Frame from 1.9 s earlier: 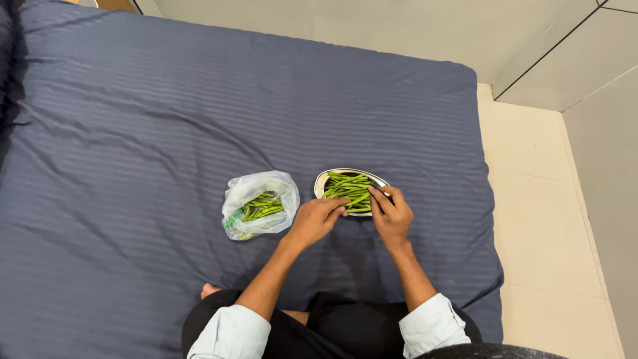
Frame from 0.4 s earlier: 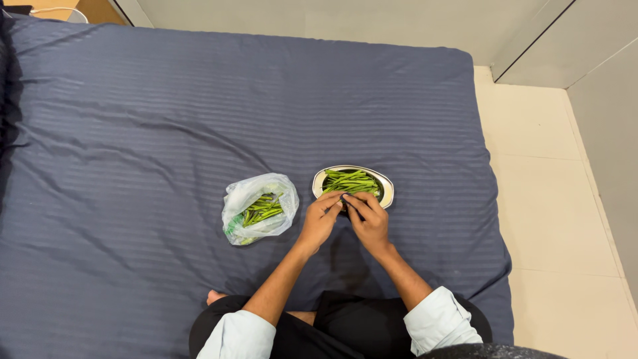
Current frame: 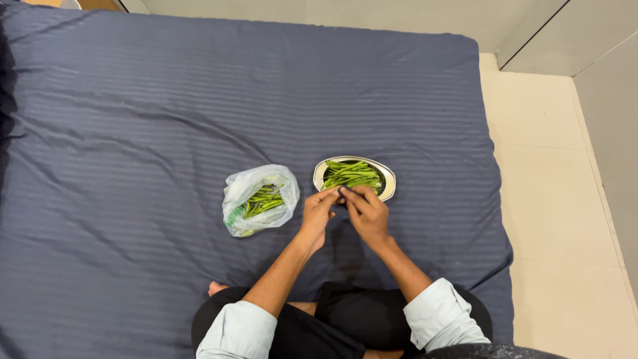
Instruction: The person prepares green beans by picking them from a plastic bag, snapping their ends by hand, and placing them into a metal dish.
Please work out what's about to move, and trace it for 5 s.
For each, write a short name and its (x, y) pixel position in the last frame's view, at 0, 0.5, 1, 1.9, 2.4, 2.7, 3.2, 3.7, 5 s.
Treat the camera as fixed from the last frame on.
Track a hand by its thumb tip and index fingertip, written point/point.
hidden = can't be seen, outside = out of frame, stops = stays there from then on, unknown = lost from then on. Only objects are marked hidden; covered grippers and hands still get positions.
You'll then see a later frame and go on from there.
small dark navy cloth: (354, 192) (363, 186) (358, 186) (358, 191) (373, 186) (378, 185) (353, 199) (362, 190) (371, 189)
green bean: (352, 182) (344, 188) (342, 188) (343, 209) (347, 202) (355, 199) (353, 181) (346, 196) (353, 199)
left hand: (337, 194)/(345, 188) (334, 194)/(342, 190) (334, 192)/(342, 188) (342, 199)/(346, 193) (343, 201)/(348, 194) (352, 213)/(349, 197) (338, 199)/(343, 193) (340, 198)/(346, 194) (347, 208)/(354, 194)
right hand: (349, 197)/(345, 187) (354, 192)/(351, 181) (352, 192)/(349, 181) (352, 195)/(348, 186) (361, 191)/(358, 183) (368, 188)/(367, 181) (347, 205)/(341, 195) (353, 197)/(349, 188) (361, 196)/(358, 186)

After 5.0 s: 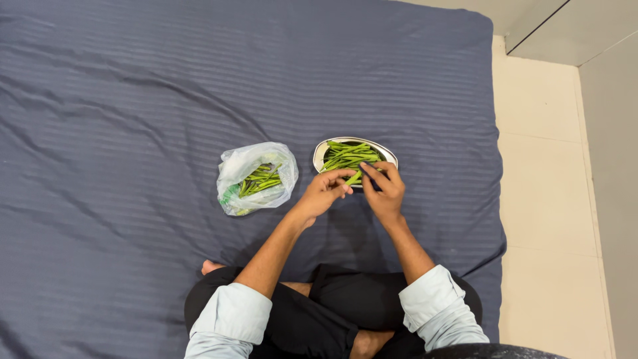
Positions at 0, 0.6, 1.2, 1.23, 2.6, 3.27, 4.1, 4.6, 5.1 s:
small dark navy cloth: (374, 168) (386, 173) (367, 171) (366, 172) (352, 177) (361, 170) (372, 170) (368, 168) (359, 174)
green bean: (354, 177) (361, 174) (349, 175) (348, 176) (349, 165) (347, 174) (352, 175) (351, 178) (346, 177)
left hand: (347, 186)/(355, 172) (345, 185)/(348, 174) (340, 175)/(351, 172) (340, 175)/(350, 171) (335, 175)/(340, 168) (340, 176)/(349, 172) (346, 182)/(352, 174) (346, 187)/(357, 171) (345, 181)/(352, 172)
right hand: (363, 175)/(361, 164) (376, 167)/(379, 157) (358, 177)/(356, 167) (357, 178)/(355, 168) (351, 183)/(347, 174) (355, 176)/(350, 167) (364, 174)/(360, 164) (364, 174)/(360, 163) (356, 179)/(352, 169)

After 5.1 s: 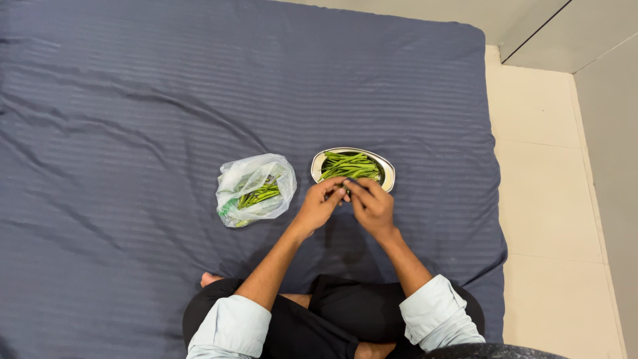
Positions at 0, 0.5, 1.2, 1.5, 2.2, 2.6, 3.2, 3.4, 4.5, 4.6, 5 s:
small dark navy cloth: (357, 183) (354, 186) (360, 184) (358, 206) (351, 203) (346, 192) (356, 183) (364, 181) (362, 179) (365, 176) (371, 177)
left hand: (344, 190)/(351, 181) (343, 189)/(350, 180) (345, 193)/(350, 186) (343, 189)/(344, 177) (330, 183)/(335, 183) (333, 184)/(340, 184) (335, 185)/(341, 185) (340, 187)/(346, 185) stops
right hand: (355, 188)/(350, 178) (350, 190)/(346, 182) (351, 190)/(350, 180) (359, 180)/(360, 174) (345, 195)/(342, 187) (345, 193)/(340, 185) (349, 189)/(346, 180) (354, 184)/(354, 175) (355, 185)/(351, 175) (356, 183)/(354, 173) (361, 179)/(359, 169)

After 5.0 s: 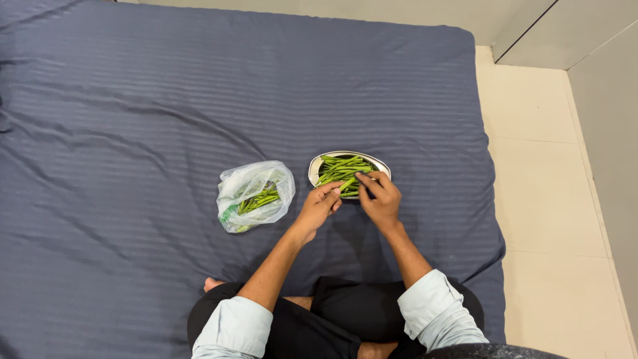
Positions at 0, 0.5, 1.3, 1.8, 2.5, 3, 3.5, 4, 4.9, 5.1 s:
translucent plastic bag of green beans: (255, 196) (255, 196) (255, 196) (255, 196) (255, 196) (255, 196) (255, 196) (255, 196) (283, 198) (281, 202)
small dark navy cloth: (369, 179) (374, 178) (347, 190) (362, 186) (357, 182) (368, 179) (381, 180) (389, 179) (331, 229) (328, 226)
left hand: (338, 191)/(347, 185) (338, 194)/(339, 186) (334, 187)/(342, 188) (337, 191)/(344, 193) (335, 186)/(345, 184) (335, 187)/(345, 184) (339, 185)/(342, 184) (348, 169)/(343, 163) (259, 189)/(263, 173) (260, 183)/(268, 177)
right hand: (360, 182)/(357, 172) (365, 180)/(364, 172) (346, 195)/(339, 187) (353, 190)/(351, 182) (352, 189)/(348, 178) (359, 183)/(358, 172) (370, 180)/(373, 173) (384, 176)/(387, 169) (303, 205)/(294, 197) (300, 204)/(294, 190)

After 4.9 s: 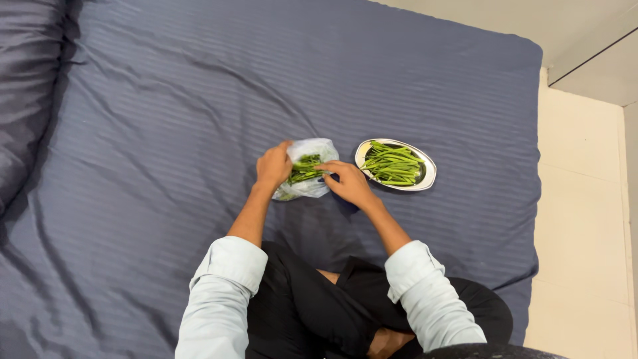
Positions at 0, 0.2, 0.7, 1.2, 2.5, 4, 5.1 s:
translucent plastic bag of green beans: (305, 170) (304, 173) (306, 173) (304, 168) (314, 168) (312, 172) (292, 173)
small dark navy cloth: (346, 202) (344, 201) (354, 199) (329, 197) (344, 208) (363, 189) (391, 185)
green bean: hidden hidden hidden hidden hidden (311, 182) (374, 169)
left hand: (285, 156)/(291, 142) (287, 150)/(295, 147) (285, 154)/(284, 154) (279, 145)/(279, 146) (298, 176)/(302, 171) (303, 186)/(300, 180) (361, 172)/(364, 170)
right hand: (324, 175)/(317, 165) (321, 174)/(318, 160) (333, 179)/(337, 155) (321, 197)/(318, 192) (316, 185)/(317, 179) (319, 184)/(321, 182) (397, 169)/(397, 161)

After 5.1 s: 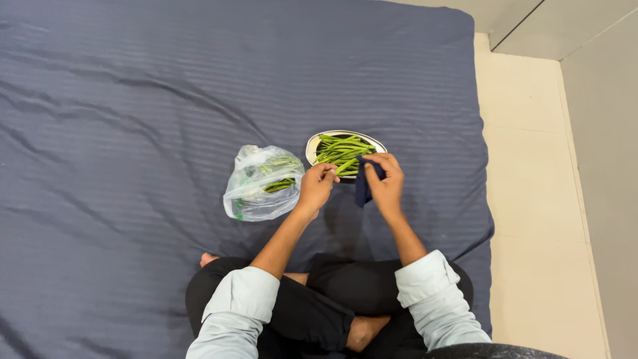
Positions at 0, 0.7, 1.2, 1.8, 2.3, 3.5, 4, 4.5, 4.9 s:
small dark navy cloth: (366, 182) (357, 164) (360, 166) (355, 163) (360, 162) (358, 164) (362, 161) (344, 170) (345, 169)
right hand: (369, 164)/(368, 156) (350, 169)/(344, 159) (352, 167)/(350, 158) (348, 169)/(344, 158) (353, 166)/(349, 155) (356, 167)/(351, 158) (352, 164)/(352, 155) (341, 172)/(337, 163) (345, 173)/(338, 164)

